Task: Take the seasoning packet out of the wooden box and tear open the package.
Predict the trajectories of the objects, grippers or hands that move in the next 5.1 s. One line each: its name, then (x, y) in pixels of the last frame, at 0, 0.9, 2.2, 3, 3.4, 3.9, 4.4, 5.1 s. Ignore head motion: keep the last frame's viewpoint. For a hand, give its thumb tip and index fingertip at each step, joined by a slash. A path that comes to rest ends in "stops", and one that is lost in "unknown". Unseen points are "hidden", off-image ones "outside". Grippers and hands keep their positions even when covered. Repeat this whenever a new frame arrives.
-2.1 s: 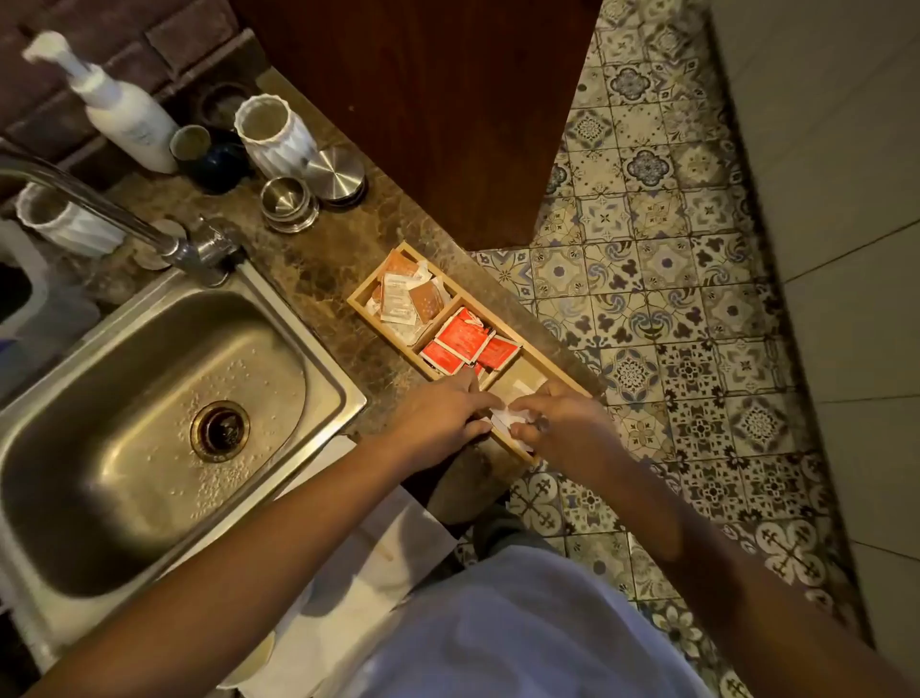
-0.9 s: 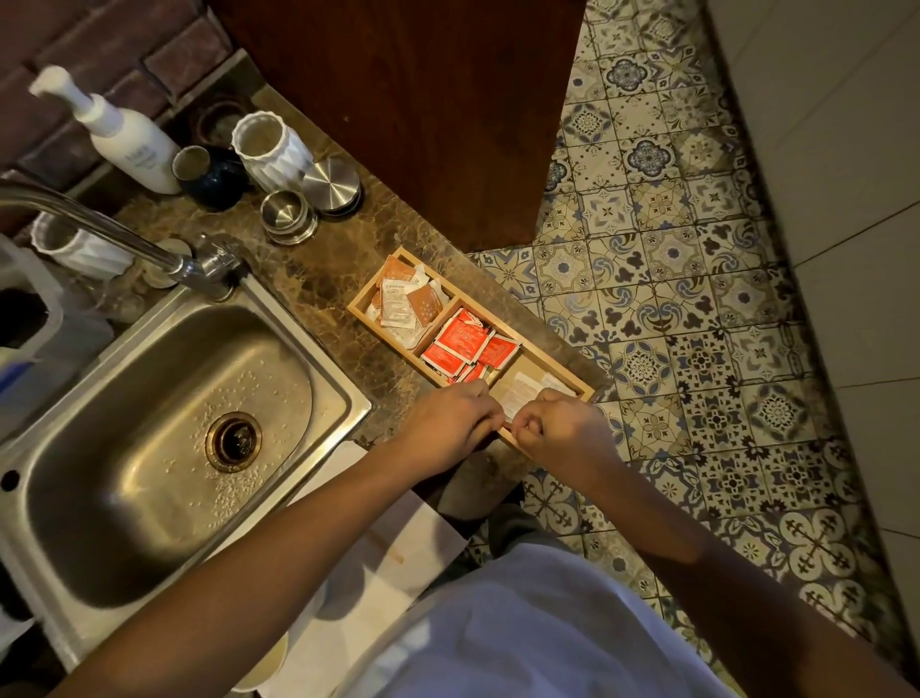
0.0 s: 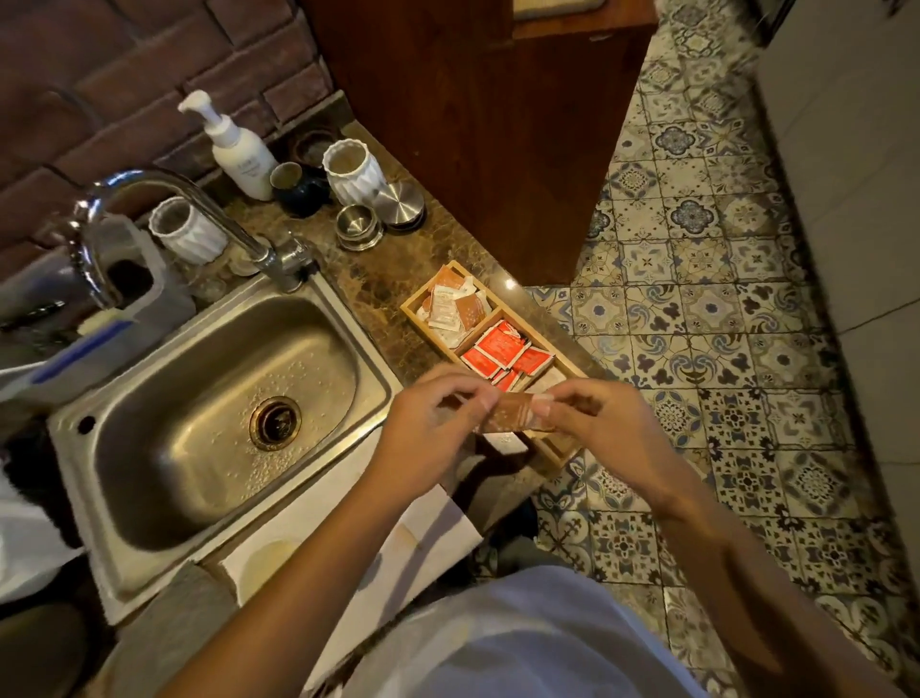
orange and white seasoning packet: (513, 413) (233, 671) (167, 686) (193, 688) (191, 690) outside (211, 692) outside
left hand: (489, 396)/(497, 393) (207, 637)/(224, 620) (145, 664)/(158, 654) (167, 667)/(170, 663) (170, 670)/(184, 651) (193, 677)/(211, 676) (189, 670)/(218, 661) (199, 673)/(215, 675)
right hand: (539, 407)/(535, 405) (224, 638)/(238, 632) (148, 671)/(158, 654) (185, 663)/(205, 651) (192, 672)/(204, 657) (210, 690)/(230, 668) (226, 654)/(224, 648) (203, 673)/(193, 666)

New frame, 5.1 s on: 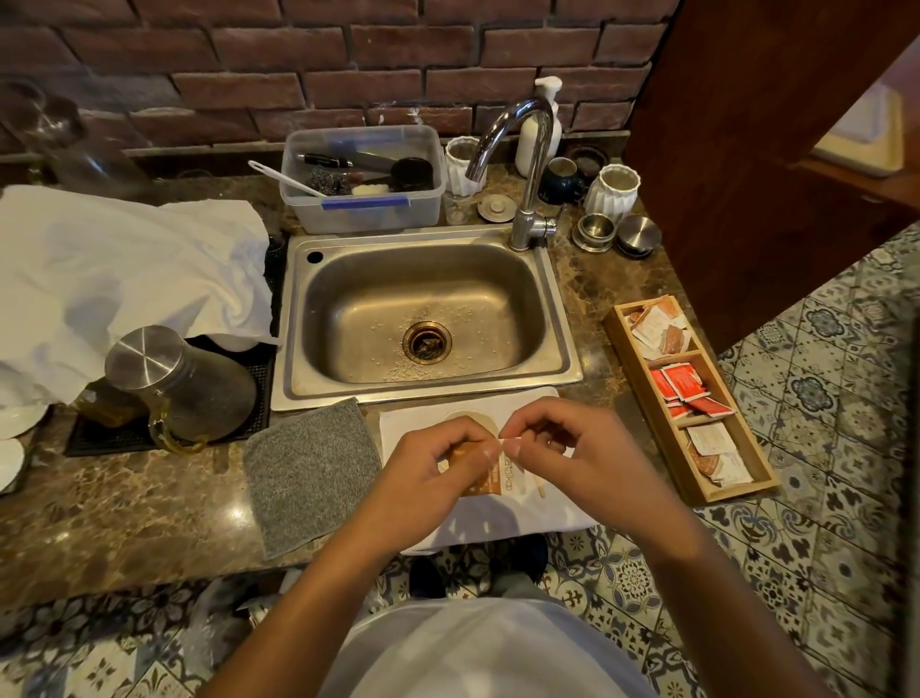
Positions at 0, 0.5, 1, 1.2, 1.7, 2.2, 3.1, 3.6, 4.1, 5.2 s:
orange and white seasoning packet: (486, 469) (480, 469) (482, 467) (482, 467) (478, 467) (482, 469) (487, 436) (484, 442) (485, 438) (486, 432)
left hand: (495, 447)/(503, 456) (485, 442)/(495, 455) (486, 438)/(497, 450) (485, 436)/(495, 450) (490, 430)/(497, 444) (492, 444)/(502, 455) (496, 421)/(511, 429) (497, 436)/(505, 448) (499, 430)/(510, 445) (504, 435)/(510, 455)
right hand: (510, 446)/(504, 437) (496, 446)/(494, 446) (502, 442)/(502, 442) (501, 441)/(503, 441) (507, 444)/(510, 440) (506, 451)/(504, 454) (515, 423)/(511, 429) (504, 449)/(503, 460) (507, 439)/(509, 452) (509, 448)/(517, 466)

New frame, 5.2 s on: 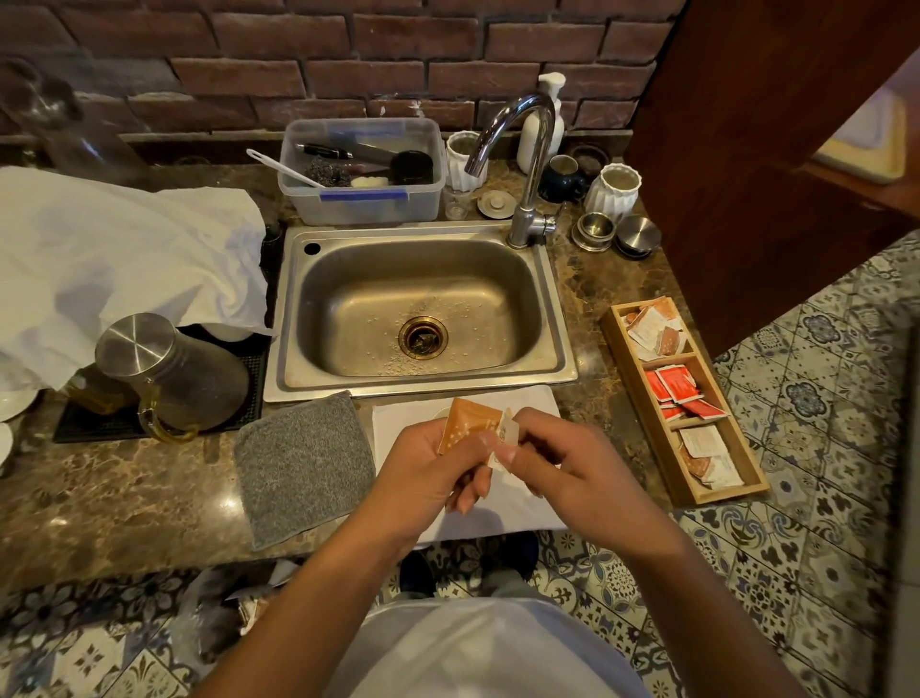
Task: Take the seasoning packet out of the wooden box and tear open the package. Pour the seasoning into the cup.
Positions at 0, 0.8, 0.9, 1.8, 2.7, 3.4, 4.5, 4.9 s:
orange and white seasoning packet: (476, 429) (478, 423) (479, 421) (470, 422) (458, 426) (441, 400) (473, 410) (487, 429)
small white packet strip: hidden hidden hidden (500, 428) (494, 436) (622, 418) (614, 456) hidden
left hand: (494, 432)/(499, 452) (491, 419)/(499, 445) (485, 416)/(499, 442) (488, 431)/(485, 458) (478, 440)/(473, 464) (444, 392)/(470, 425) (477, 406)/(506, 441) (491, 418)/(486, 472)
right hand: (498, 445)/(506, 463) (501, 448)/(507, 462) (503, 447)/(507, 461) (497, 441)/(494, 448) (486, 450)/(484, 457) (605, 428)/(595, 448) (625, 443)/(623, 457) (542, 411)/(530, 381)

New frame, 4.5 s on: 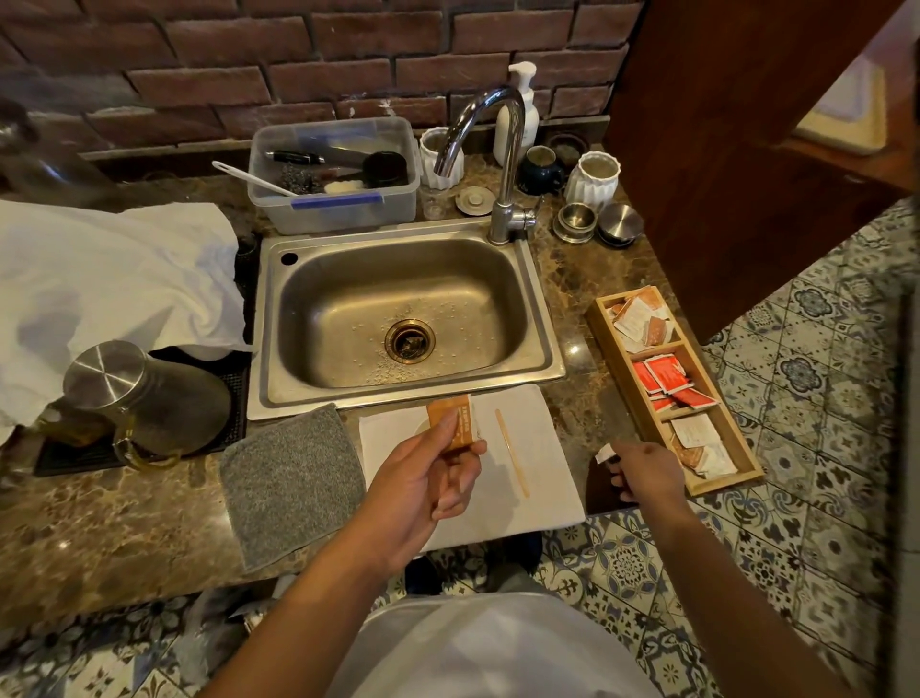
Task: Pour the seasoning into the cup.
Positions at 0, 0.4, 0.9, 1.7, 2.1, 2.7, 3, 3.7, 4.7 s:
orange and white seasoning packet: (451, 423) (466, 442) (457, 494) (475, 496) (482, 462) (461, 472) stops
left hand: (455, 419)/(486, 453) (470, 430)/(467, 487) (462, 464)/(463, 553) (464, 497)/(475, 497) (473, 460)/(472, 484) (455, 475)/(449, 513) (454, 477)/(446, 516) (442, 476)/(446, 509) (442, 470)/(444, 508)
right hand: (615, 439)/(614, 453) (521, 420)/(507, 390) (478, 474)/(469, 462) (489, 495)/(493, 486) (485, 473)/(495, 488) (465, 485)/(483, 505) (461, 483)/(466, 503) (459, 484)/(478, 513) (457, 475)/(469, 506)

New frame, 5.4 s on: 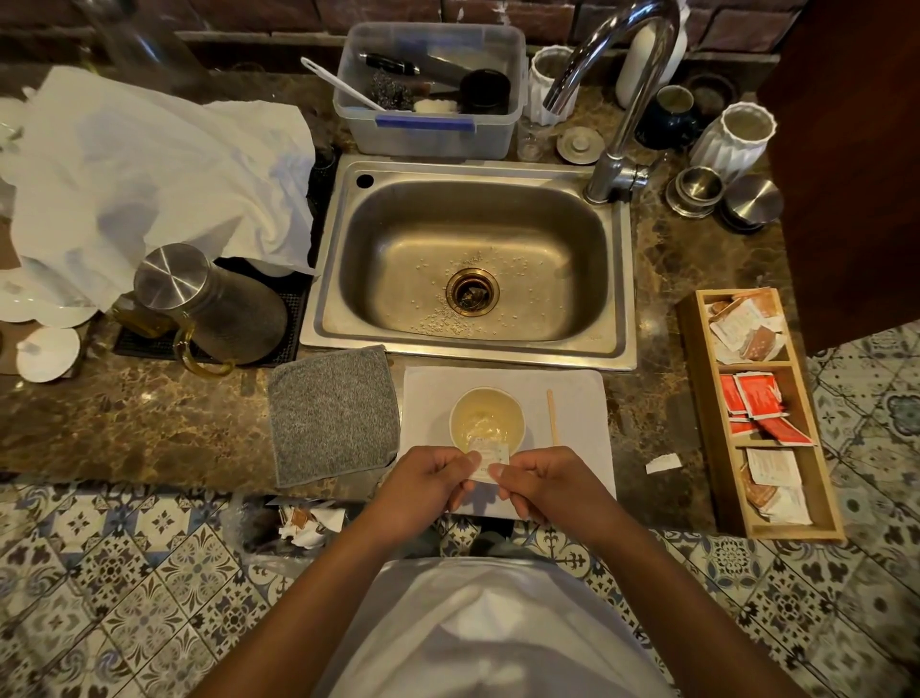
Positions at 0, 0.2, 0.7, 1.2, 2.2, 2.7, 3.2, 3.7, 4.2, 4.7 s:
orange and white seasoning packet: (489, 461) (489, 461) (489, 458) (490, 456) (495, 452) (486, 461) (492, 455) (494, 460) (491, 452) (514, 455)
left hand: (478, 450)/(469, 495) (479, 450)/(470, 496) (477, 448)/(468, 491) (480, 445)/(469, 490) (477, 441)/(482, 478) (473, 450)/(471, 489) (483, 445)/(475, 488) (484, 452)/(479, 491) (474, 451)/(479, 487) (498, 458)/(494, 483)
right hand: (492, 462)/(499, 499) (492, 462)/(501, 499) (493, 459)/(504, 499) (494, 457)/(508, 497) (509, 448)/(521, 479) (497, 458)/(508, 496) (501, 448)/(510, 487) (503, 444)/(516, 485) (497, 457)/(501, 477) (518, 463)/(525, 480)

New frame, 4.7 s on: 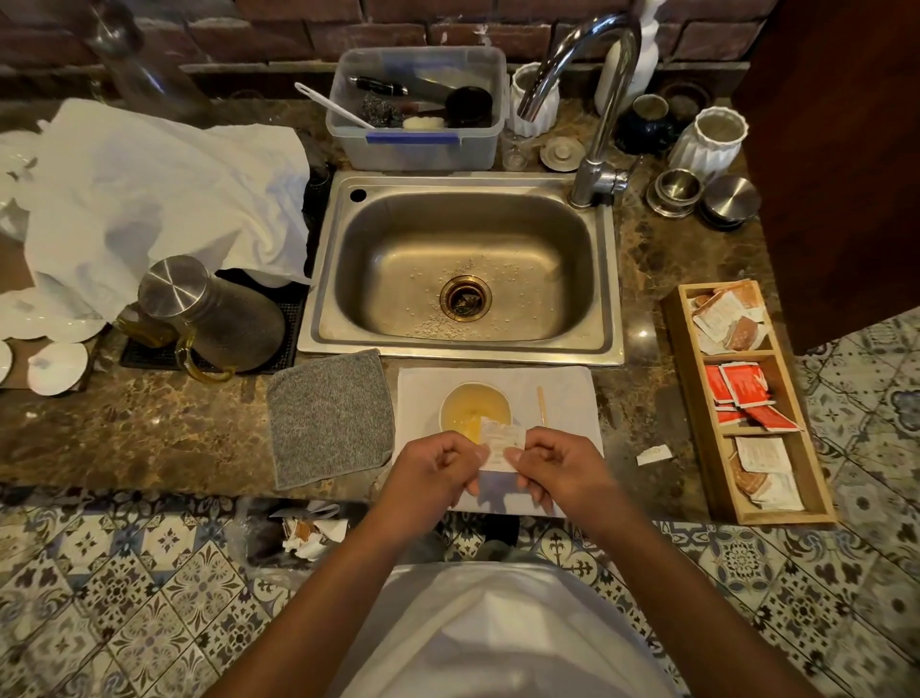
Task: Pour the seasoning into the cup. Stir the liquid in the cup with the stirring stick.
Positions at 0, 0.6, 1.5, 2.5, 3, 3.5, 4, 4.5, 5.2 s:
orange and white seasoning packet: (500, 443) (638, 459) (647, 472) (657, 474) stops
wooden stirring stick: (542, 407) (542, 407) (542, 407) (542, 407) (544, 420) (548, 417) (563, 398) (557, 374) (519, 398)
left hand: (485, 447)/(481, 471) (622, 459)/(614, 482) (630, 470)/(612, 477) (475, 404)/(472, 399) (441, 407)/(438, 415) stops
right hand: (505, 452)/(512, 468) (637, 468)/(638, 507) (644, 484)/(650, 511) (550, 452)/(565, 460) (549, 453)/(562, 453) (552, 456)/(561, 466) (567, 443)/(569, 448) (577, 408)/(563, 397) (570, 364)/(551, 378)

